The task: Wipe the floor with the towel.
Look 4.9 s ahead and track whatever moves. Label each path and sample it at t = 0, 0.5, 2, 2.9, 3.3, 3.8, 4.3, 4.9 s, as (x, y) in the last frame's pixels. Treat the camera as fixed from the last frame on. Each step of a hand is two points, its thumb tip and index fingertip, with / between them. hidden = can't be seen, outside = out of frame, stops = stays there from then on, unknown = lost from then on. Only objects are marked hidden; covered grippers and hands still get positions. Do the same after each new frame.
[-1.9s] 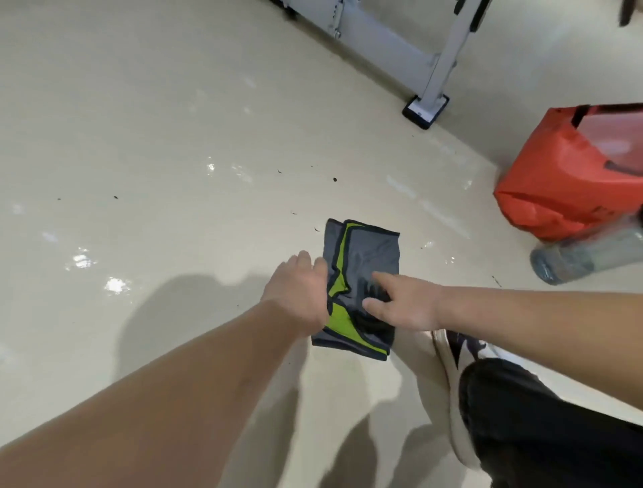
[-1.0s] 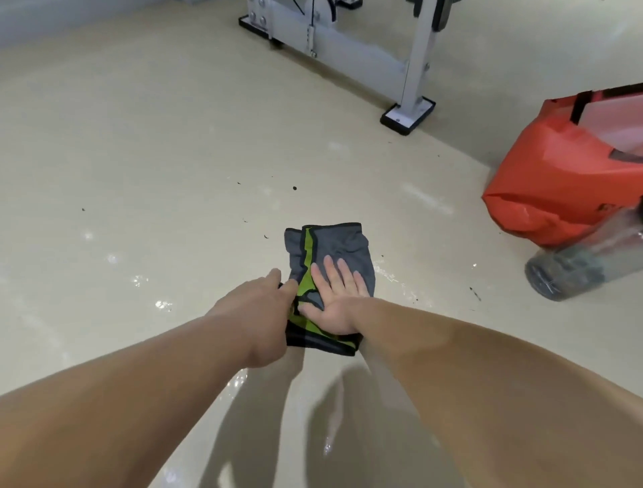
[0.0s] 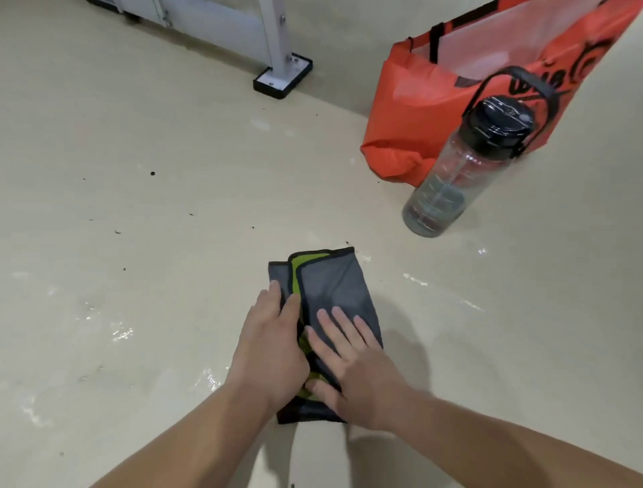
grey and green towel: (323, 330) (415, 304) (491, 363) (339, 360) (224, 307) (153, 340) (3, 345) (154, 424)
left hand: (292, 340)/(294, 298) (366, 344)/(370, 321) (355, 359)/(375, 319) (375, 399)/(372, 342) (240, 334)/(241, 284) (168, 383)/(182, 325) (36, 359)/(24, 320) outside/(180, 404)
right hand: (310, 380)/(309, 331) (391, 321)/(406, 281) (419, 377)/(455, 349) (399, 322)/(391, 313) (289, 318)/(289, 294) (180, 384)/(206, 377) (101, 369)/(116, 365) (203, 451)/(216, 463)

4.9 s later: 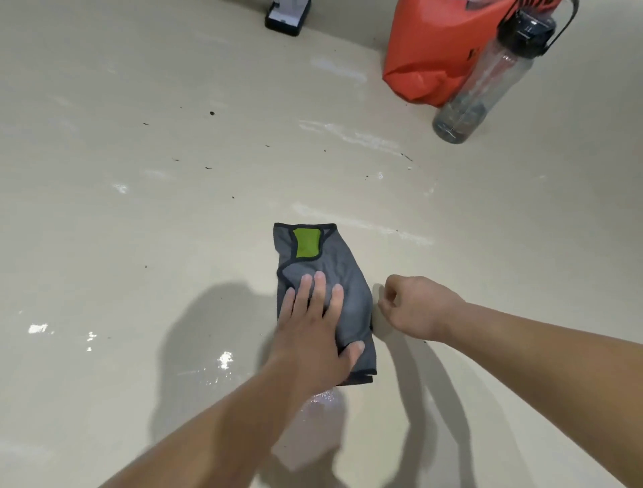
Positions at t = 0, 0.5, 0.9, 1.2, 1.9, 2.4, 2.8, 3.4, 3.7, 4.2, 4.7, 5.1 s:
grey and green towel: (321, 300) (393, 306) (460, 342) (458, 337) (577, 327) (638, 375) (547, 348) (480, 406) (470, 406) (424, 408) (223, 480) (226, 464)
left hand: (355, 336)/(334, 283) (426, 342)/(404, 297) (457, 370)/(455, 322) (464, 397)/(453, 361) (574, 365)/(558, 349) (573, 370)/(570, 333) (527, 370)/(508, 327) (438, 429)/(424, 382) (515, 466)/(492, 401) (414, 435)/(416, 383) outside/(214, 470) (283, 485)/(278, 421)
right hand: (380, 296)/(389, 303) (452, 342)/(462, 354) (503, 376)/(488, 341) (447, 365)/(434, 316) (561, 332)/(565, 291) (610, 380)/(621, 358) (504, 373)/(514, 335) (484, 466)/(458, 406) (536, 401)/(511, 390) (462, 456)/(472, 455) (313, 466)/(313, 435) (304, 444)/(303, 438)

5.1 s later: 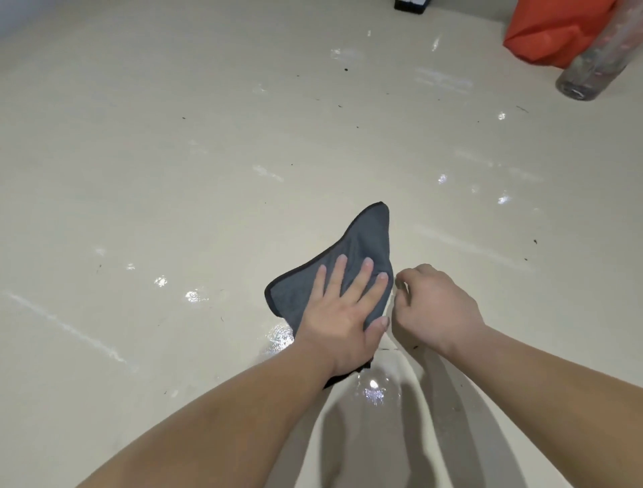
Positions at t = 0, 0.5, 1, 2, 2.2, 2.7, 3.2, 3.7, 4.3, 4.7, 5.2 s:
grey and green towel: (339, 292) (238, 318) (368, 316) (516, 476) (535, 470) outside outside outside (558, 482) outside outside
left hand: (382, 316)/(381, 274) (281, 307)/(264, 272) (419, 342)/(407, 296) outside/(480, 425) outside/(489, 452) outside outside outside outside/(532, 486) outside outside
right hand: (404, 286)/(401, 290) (339, 275)/(341, 281) (466, 325)/(465, 332) outside/(494, 423) (523, 486)/(515, 408) outside outside outside outside/(521, 459) outside outside

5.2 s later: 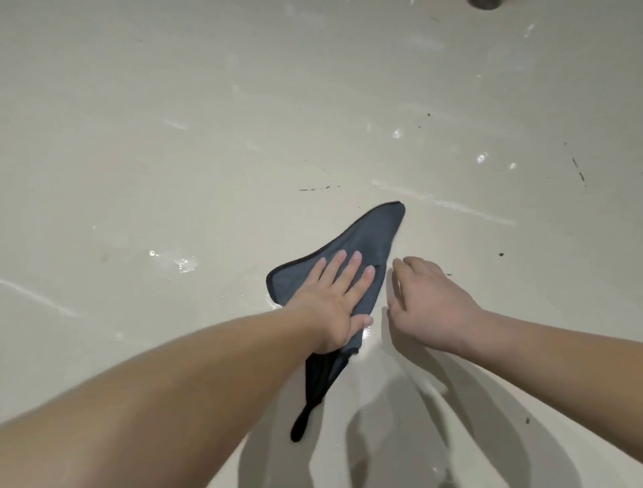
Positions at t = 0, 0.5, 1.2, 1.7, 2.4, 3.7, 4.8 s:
grey and green towel: (337, 287) (185, 292) (212, 359) (222, 447) (180, 409) (245, 371) (450, 409)
left hand: (368, 313)/(368, 267) (207, 310)/(208, 267) (256, 385)/(236, 339) (285, 479)/(239, 409) (226, 431)/(219, 381) (313, 390)/(285, 338) (496, 445)/(500, 395)
right hand: (393, 296)/(399, 286) (248, 293)/(252, 250) (283, 310)/(288, 299) (294, 372)/(284, 338) (260, 369)/(272, 348) (307, 379)/(319, 372) outside

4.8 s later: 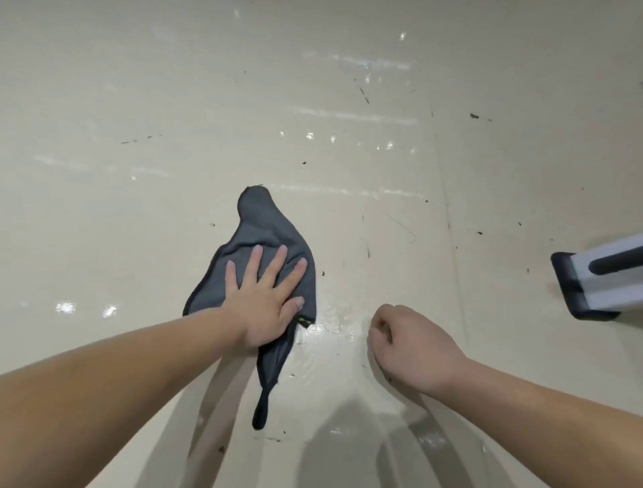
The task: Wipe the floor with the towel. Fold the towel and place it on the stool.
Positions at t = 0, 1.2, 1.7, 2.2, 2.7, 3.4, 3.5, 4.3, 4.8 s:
grey and green towel: (259, 277) (287, 337) (273, 341) (426, 397) (268, 465) (222, 433) (148, 456) outside outside
left hand: (299, 294)/(301, 257) (223, 481)/(236, 419) outside/(287, 429) outside/(284, 458) outside/(205, 477) (226, 484)/(236, 425) (150, 468)/(152, 414) outside outside
right hand: (375, 329)/(375, 338) (263, 362)/(286, 304) (268, 380)/(283, 320) (405, 430)/(445, 381) outside/(246, 408) (244, 465)/(272, 435) (193, 470)/(225, 430) (45, 463)/(76, 465) outside

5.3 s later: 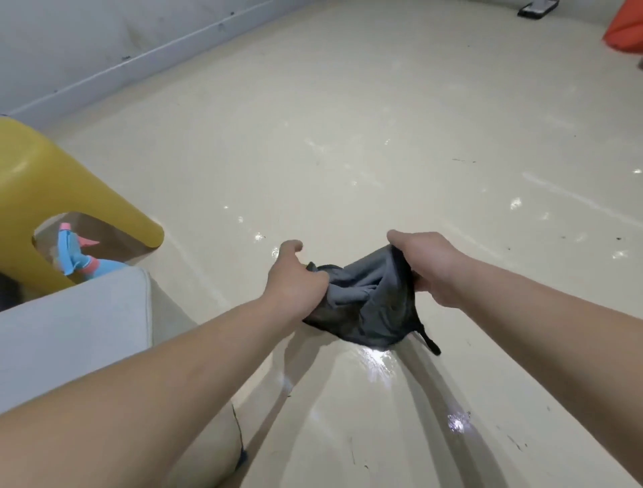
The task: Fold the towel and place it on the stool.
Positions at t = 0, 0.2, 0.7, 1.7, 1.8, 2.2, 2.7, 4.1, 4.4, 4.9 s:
grey and green towel: (367, 300) (358, 246) (377, 273) (387, 176) (388, 174) (397, 245) (377, 258) (363, 358) (360, 359) (368, 344)
left hand: (319, 273)/(309, 249) (301, 216)/(291, 212) (284, 265)/(309, 257) (277, 151)/(269, 146) (282, 143)/(271, 145) (281, 154)/(290, 129) (293, 180)/(296, 167) (284, 334)/(293, 334) (305, 355)/(299, 326) (319, 341)/(321, 328)
right hand: (389, 237)/(388, 256) (397, 173)/(398, 193) (443, 245)/(433, 225) (491, 137)/(485, 131) (495, 134)/(491, 124) (478, 197)/(477, 189) (476, 192)/(456, 178) (434, 317)/(422, 313) (411, 336)/(418, 321) (409, 333)/(411, 328)

